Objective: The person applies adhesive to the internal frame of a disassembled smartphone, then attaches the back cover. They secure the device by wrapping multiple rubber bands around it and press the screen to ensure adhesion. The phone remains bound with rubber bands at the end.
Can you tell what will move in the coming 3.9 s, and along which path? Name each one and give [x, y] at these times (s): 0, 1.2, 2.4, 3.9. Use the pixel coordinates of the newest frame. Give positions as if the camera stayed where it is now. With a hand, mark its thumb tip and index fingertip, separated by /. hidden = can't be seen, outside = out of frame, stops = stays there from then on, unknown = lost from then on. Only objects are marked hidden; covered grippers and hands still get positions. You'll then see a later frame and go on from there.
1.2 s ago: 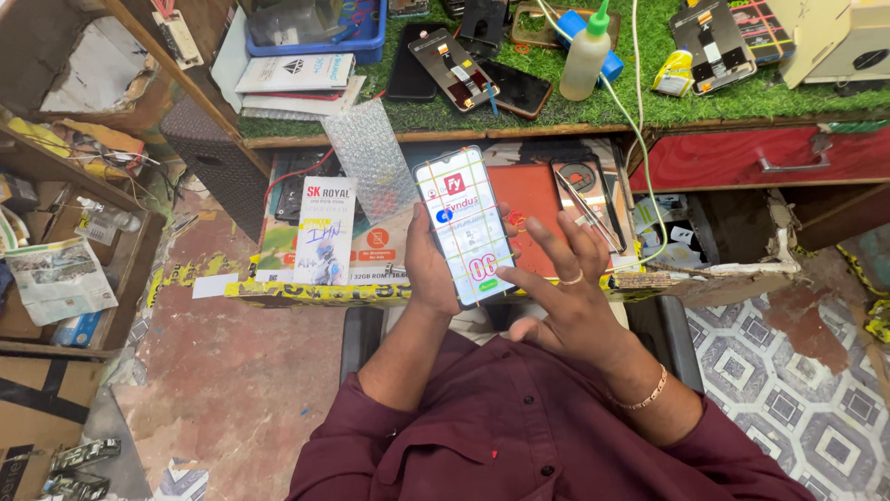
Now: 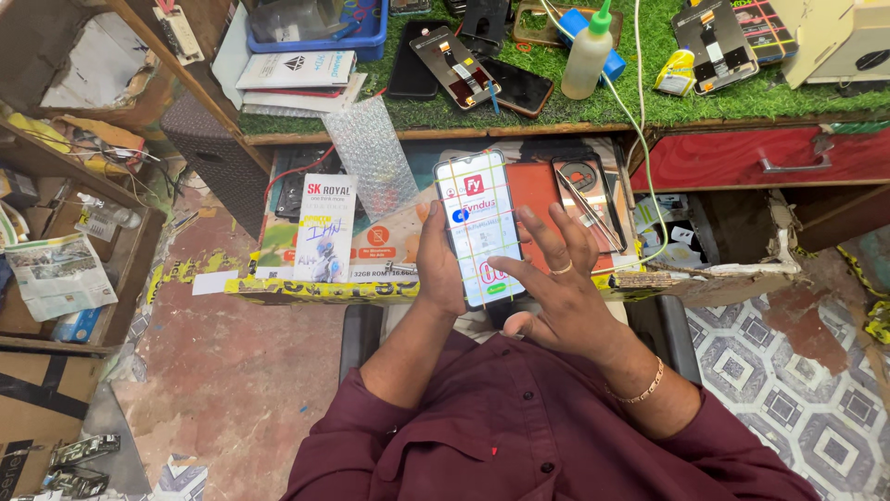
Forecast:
smartphone wrapped in rubber bands: [480, 228] [493, 236] [488, 235] [494, 243]
left hand: [431, 204]/[494, 190] [446, 210]/[499, 192] [442, 202]/[508, 196] [483, 214]/[471, 192]
right hand: [501, 330]/[494, 261] [498, 321]/[482, 249] [556, 279]/[543, 225] [600, 192]/[600, 186]

